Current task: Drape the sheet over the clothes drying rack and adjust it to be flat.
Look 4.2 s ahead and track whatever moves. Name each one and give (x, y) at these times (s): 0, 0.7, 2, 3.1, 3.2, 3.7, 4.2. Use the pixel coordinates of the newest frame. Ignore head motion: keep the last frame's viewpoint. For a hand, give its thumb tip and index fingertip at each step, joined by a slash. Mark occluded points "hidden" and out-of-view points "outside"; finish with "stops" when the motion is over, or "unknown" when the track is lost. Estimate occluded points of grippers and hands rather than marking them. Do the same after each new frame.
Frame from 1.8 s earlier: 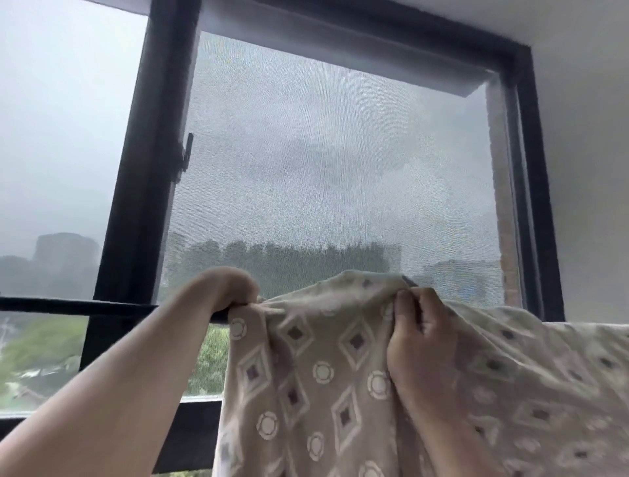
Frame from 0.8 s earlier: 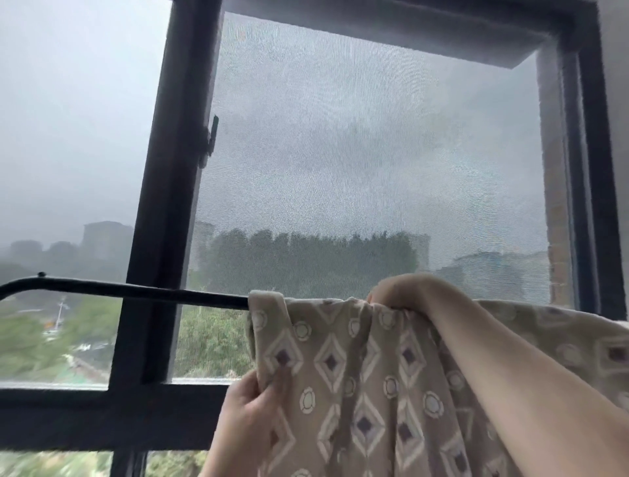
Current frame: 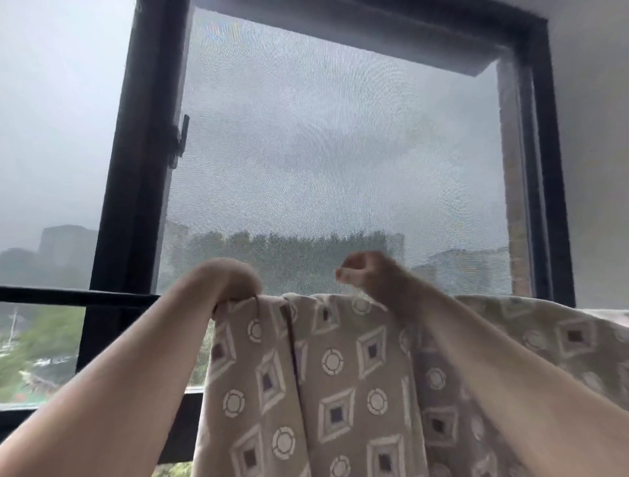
beige diamond-patterned sheet: (423, 403) (403, 393) (412, 402) (384, 396) (383, 397) (366, 409) (385, 386)
left hand: (248, 303)/(245, 318) (248, 343)/(238, 309) (269, 285)/(246, 315) (236, 258)/(233, 275) (232, 281)/(230, 293) (234, 298)/(232, 311) (255, 287)/(248, 300)
right hand: (333, 274)/(335, 283) (308, 297)/(334, 316) (287, 317)/(316, 327) (291, 283)/(299, 314) (296, 289)/(314, 303) (284, 310)/(291, 307) (301, 269)/(306, 279)

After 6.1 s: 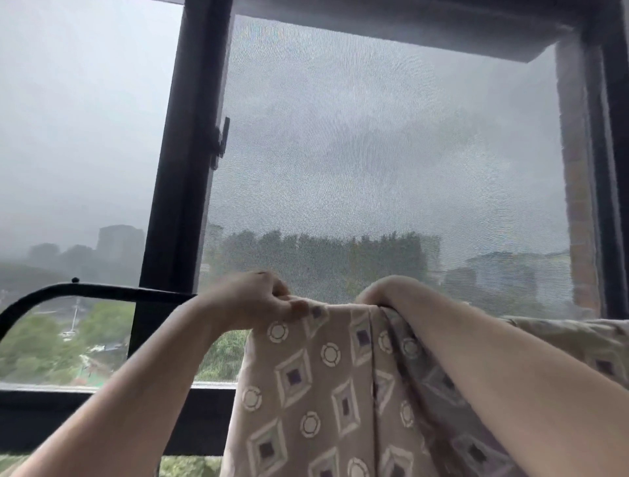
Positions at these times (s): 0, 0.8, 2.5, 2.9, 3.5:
beige diamond-patterned sheet: (432, 408) (471, 410) hidden hidden hidden
left hand: (315, 299)/(291, 316) (302, 296)/(275, 321) unknown
right hand: (350, 309)/(352, 322) (433, 278)/(455, 294) unknown

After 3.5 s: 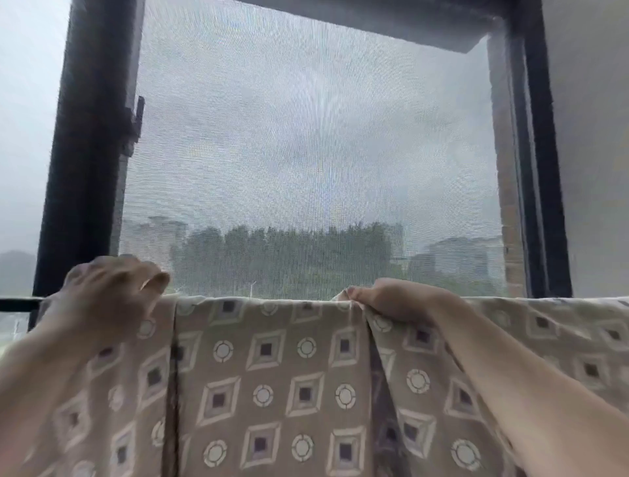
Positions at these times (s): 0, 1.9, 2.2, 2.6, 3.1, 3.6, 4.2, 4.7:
beige diamond-patterned sheet: hidden (472, 400) (465, 395) (460, 392) (483, 400) (487, 407) (478, 403) (460, 390)

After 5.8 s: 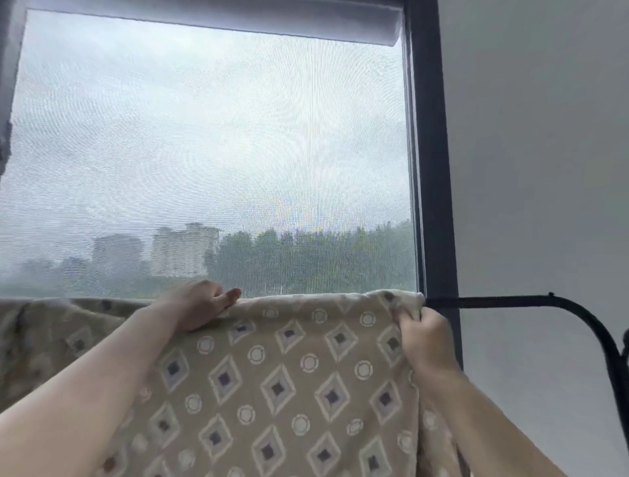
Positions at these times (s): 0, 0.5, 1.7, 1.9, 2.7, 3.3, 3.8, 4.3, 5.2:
beige diamond-patterned sheet: (221, 393) (219, 383) (202, 384) (200, 391) (229, 399) (245, 398) (256, 376) (250, 355) (223, 364)
left hand: (243, 290)/(217, 308) (251, 304)/(220, 313) (228, 301)/(203, 314) (234, 294)/(214, 318) (280, 302)/(271, 317) (287, 307)/(280, 310) (277, 294)/(263, 300) (282, 296)/(271, 311) (226, 311)/(226, 307)
right hand: (395, 303)/(396, 325) (401, 291)/(402, 293) (312, 298)/(339, 316) (306, 295)/(334, 319) (369, 402)/(366, 386) (379, 395)/(385, 383) (397, 262)/(395, 270) (408, 283)/(398, 286) (398, 338)/(402, 345)

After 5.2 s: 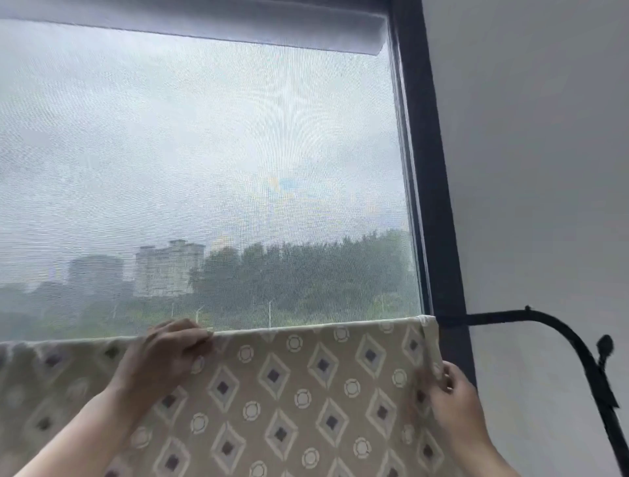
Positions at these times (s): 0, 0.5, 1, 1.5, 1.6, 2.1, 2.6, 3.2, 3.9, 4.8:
beige diamond-patterned sheet: (206, 413) (212, 398) (226, 391) (231, 380) (234, 381) (246, 387) (265, 414) (268, 413) (257, 383) (269, 412)
left hand: (210, 346)/(210, 340) (221, 296)/(216, 309) (253, 320)/(233, 332) (251, 325)/(232, 341) (250, 322)/(232, 338) (243, 345)/(237, 349) (325, 337)/(310, 348) (317, 327)/(301, 334) (305, 317)/(294, 336) (315, 332)/(294, 342)
right hand: (411, 365)/(415, 373) (412, 457)/(403, 470) (423, 305)/(421, 319) (397, 308)/(400, 296) (403, 288)/(400, 294) (436, 323)/(453, 334) (471, 362)/(473, 363) (451, 354)/(436, 360) (424, 285)/(410, 283) (420, 296)/(458, 327)

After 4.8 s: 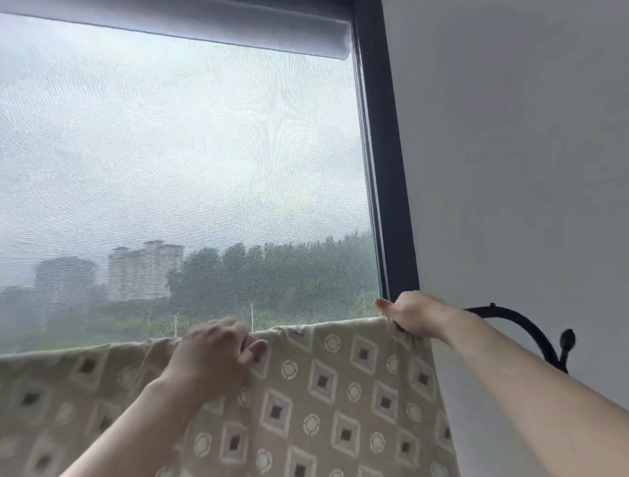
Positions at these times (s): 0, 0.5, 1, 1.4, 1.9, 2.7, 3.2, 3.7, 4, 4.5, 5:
beige diamond-patterned sheet: (216, 418) (226, 419) (234, 434) (235, 432) (246, 432) (240, 422) outside outside outside (254, 466) (261, 450)
left hand: (266, 336)/(246, 347) (282, 324)/(255, 355) (281, 326)/(252, 360) (277, 328)/(247, 362) (276, 336)/(254, 340) (261, 321)/(245, 325) (314, 338)/(297, 327) (300, 312)/(293, 324) (306, 314)/(290, 339) (302, 324)/(291, 331) (285, 358)/(279, 365)
right hand: (372, 298)/(406, 326) (411, 356)/(423, 353) (426, 390)/(394, 386) (423, 390)/(412, 399) (431, 350)/(425, 375) (395, 314)/(406, 316) (399, 312)/(397, 323) (430, 412)/(443, 445) (421, 386)/(406, 391) (399, 275)/(391, 278) (400, 303)/(401, 296)

